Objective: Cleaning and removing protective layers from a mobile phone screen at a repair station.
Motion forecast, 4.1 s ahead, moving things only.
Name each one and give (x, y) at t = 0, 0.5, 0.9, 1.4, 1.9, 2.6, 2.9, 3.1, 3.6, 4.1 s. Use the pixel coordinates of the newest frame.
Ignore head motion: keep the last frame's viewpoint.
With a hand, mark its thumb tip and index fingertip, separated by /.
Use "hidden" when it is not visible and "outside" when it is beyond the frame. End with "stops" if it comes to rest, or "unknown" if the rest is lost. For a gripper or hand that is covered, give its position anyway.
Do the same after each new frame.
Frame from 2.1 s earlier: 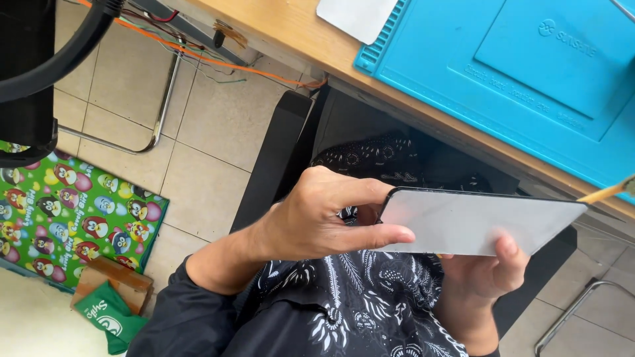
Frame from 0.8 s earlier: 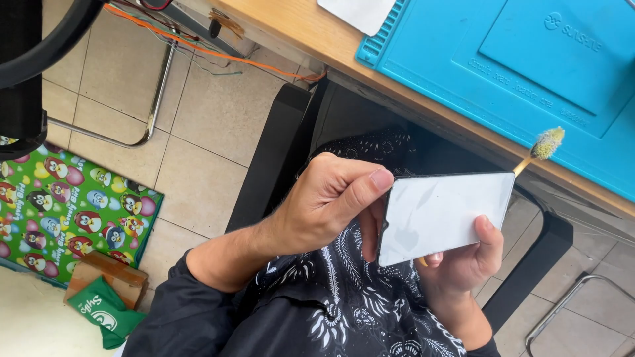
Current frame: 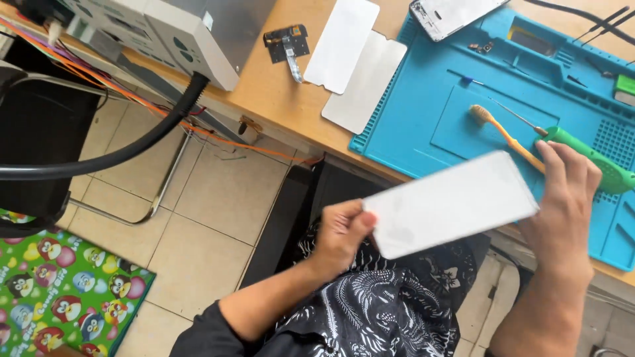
phone screen panel with black edge: (449, 204) (537, 264) (507, 281) (537, 289) (515, 303) (527, 309) (525, 309) (528, 309) (546, 268) (567, 258)
white backlight film sheet: (341, 44) (341, 44) (349, 40) (464, 73) (533, 308) (525, 312) (523, 311) (527, 311) (545, 269) (567, 259)
left hand: (374, 216)/(383, 223) (370, 150)/(372, 154) (356, 64)/(338, 26) (446, 104)/(462, 75) (549, 322)/(552, 297) (533, 270)/(539, 260) (532, 272)/(537, 259) (534, 272)/(537, 260) (521, 252)/(518, 218) (493, 280)/(499, 252)
right hand: (516, 182)/(540, 144) (596, 268)/(559, 224) (557, 285)/(507, 246) (582, 301)/(503, 259) (524, 297)/(506, 258) (509, 296)/(497, 293) (510, 297)/(496, 294) (515, 296)/(492, 289) (571, 260)/(536, 224) (588, 255)/(564, 213)

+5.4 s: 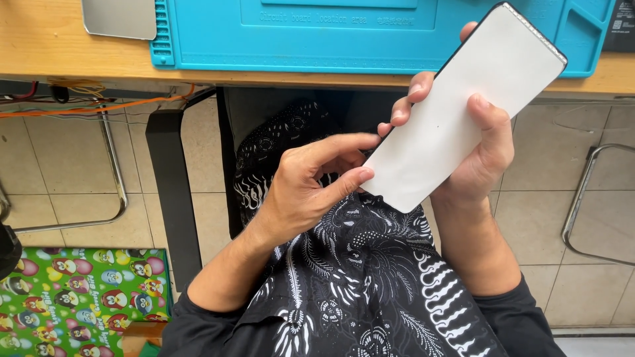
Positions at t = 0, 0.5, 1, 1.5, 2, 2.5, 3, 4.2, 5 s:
phone screen panel with black edge: (460, 107) (452, 116) (447, 122) (439, 124) (423, 131) (420, 133) (420, 133) (379, 193) (405, 152)
white backlight film sheet: (460, 109) (452, 116) (447, 122) (439, 124) (423, 131) (420, 133) (420, 133) (402, 128) (404, 157)
left hand: (370, 174)/(374, 140) (372, 200)/(377, 166) (380, 194)/(398, 185) (385, 211)/(390, 183) (395, 205)/(401, 206) (394, 211)/(398, 214) (399, 216)/(397, 211) (362, 177)/(347, 146) (384, 238)/(403, 187)
right hand: (473, 100)/(468, 31) (507, 94)/(453, 42) (484, 92)/(420, 85) (480, 93)/(424, 57) (467, 102)/(422, 45) (472, 104)/(420, 47) (472, 102)/(420, 45) (435, 117)/(428, 56) (415, 142)/(410, 66)

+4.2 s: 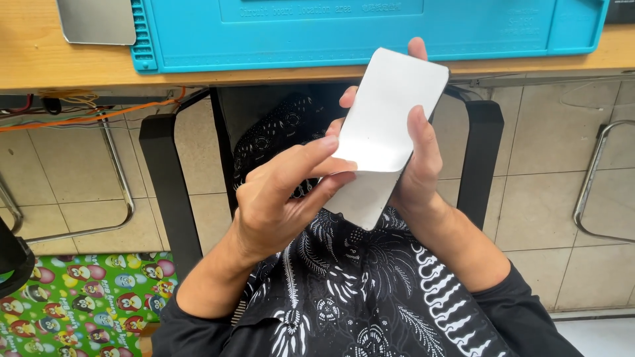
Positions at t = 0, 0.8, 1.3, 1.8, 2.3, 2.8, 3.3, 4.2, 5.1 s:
phone screen panel with black edge: (369, 188) (393, 146) (397, 148) (399, 148) (404, 139) (419, 131) (420, 130) (435, 135) (434, 138)
white backlight film sheet: (387, 121) (392, 151) (397, 150) (399, 150) (404, 140) (419, 132) (420, 131) (435, 135) (434, 138)
left hand: (350, 174)/(328, 144) (376, 235)/(393, 181) (376, 235)/(394, 187) (376, 235)/(392, 187) (346, 197)/(337, 146) (352, 194)/(344, 193) (352, 198)/(343, 194) (153, 80)/(127, 25) unknown
right hand: (419, 107)/(413, 44) (401, 134)/(395, 56) (405, 136)/(350, 122) (403, 133)/(352, 123) (416, 115)/(364, 110) (438, 105)/(399, 87) (438, 106)/(399, 90) (465, 106)/(416, 85) (458, 114)/(421, 84)

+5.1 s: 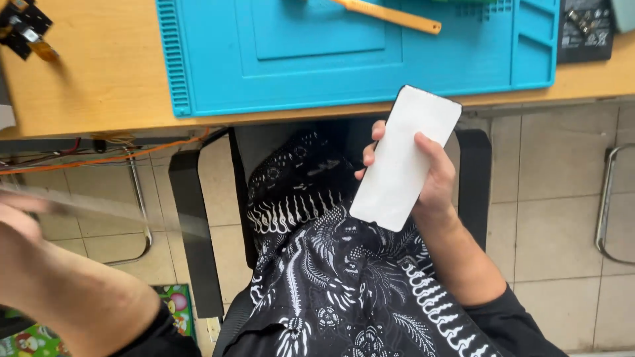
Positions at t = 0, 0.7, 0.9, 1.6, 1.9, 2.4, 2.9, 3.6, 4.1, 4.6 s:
phone screen panel with black edge: (405, 158) (384, 171) (376, 176) (364, 186) (360, 189) (359, 190) (325, 157) (351, 180) (381, 169) (367, 193)
white backlight film sheet: (405, 158) (396, 125) (402, 121) (390, 128) hidden hidden hidden hidden hidden hidden
silver metal backing plate: hidden (375, 199) (378, 183) (365, 188) (361, 189) (359, 191) (326, 157) (349, 180) (380, 168) (366, 194)
right hand: (419, 137)/(392, 116) (435, 137)/(373, 122) (424, 140)/(366, 134) (410, 151)/(350, 141) (387, 161)/(352, 156) (357, 186)/(354, 180) (345, 174)/(339, 150) (410, 160)/(371, 128) (378, 167)/(356, 129) (419, 183)/(351, 150)

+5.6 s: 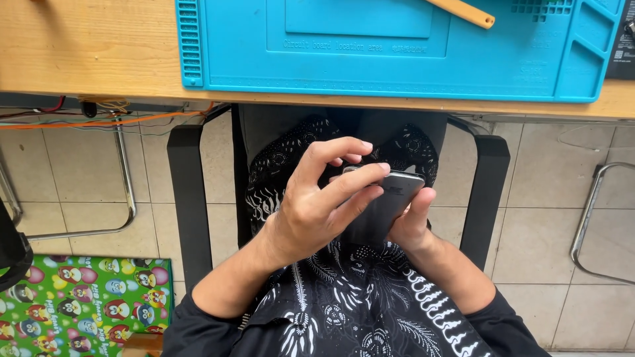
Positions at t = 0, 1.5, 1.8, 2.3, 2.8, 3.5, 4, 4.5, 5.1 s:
phone screen panel with black edge: (379, 203) (384, 199) (379, 191) (327, 146) (362, 115) (329, 37) stops
silver metal backing plate: (381, 206) (382, 207) (377, 207) (326, 148) (362, 115) (329, 37) (334, 38) stops
left hand: (379, 184)/(385, 167) (389, 199)/(387, 193) (384, 192)/(385, 186) (242, 129)/(248, 137) (286, 114)/(296, 106) (273, 19)/outside (292, 17)/outside (334, 62)/outside (340, 74)/outside
right hand: (434, 200)/(356, 181) (409, 196)/(393, 190) (402, 186)/(391, 180) (397, 170)/(392, 166) (437, 126)/(435, 115) (396, 29)/outside (347, 41)/(339, 24) (348, 61)/(338, 25) (356, 80)/(337, 29)

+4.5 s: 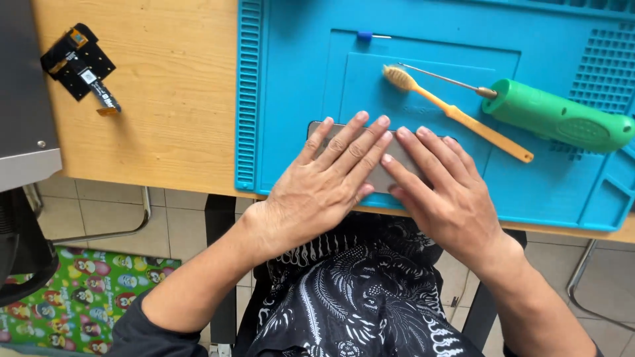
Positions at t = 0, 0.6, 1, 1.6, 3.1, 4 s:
black flex cable circuit: (79, 64) (79, 64) (79, 64) (79, 64) (79, 64) (418, 139)
left hand: (378, 184)/(391, 135) (381, 188)/(391, 129) (376, 185)/(394, 131) (375, 187)/(393, 133) (272, 168)/(199, 102) (383, 202)/(384, 204)
right hand: (392, 186)/(386, 156) (395, 197)/(384, 155) (396, 249)/(410, 185) (402, 245)/(411, 180) (387, 195)/(386, 160) (497, 217)/(506, 198)

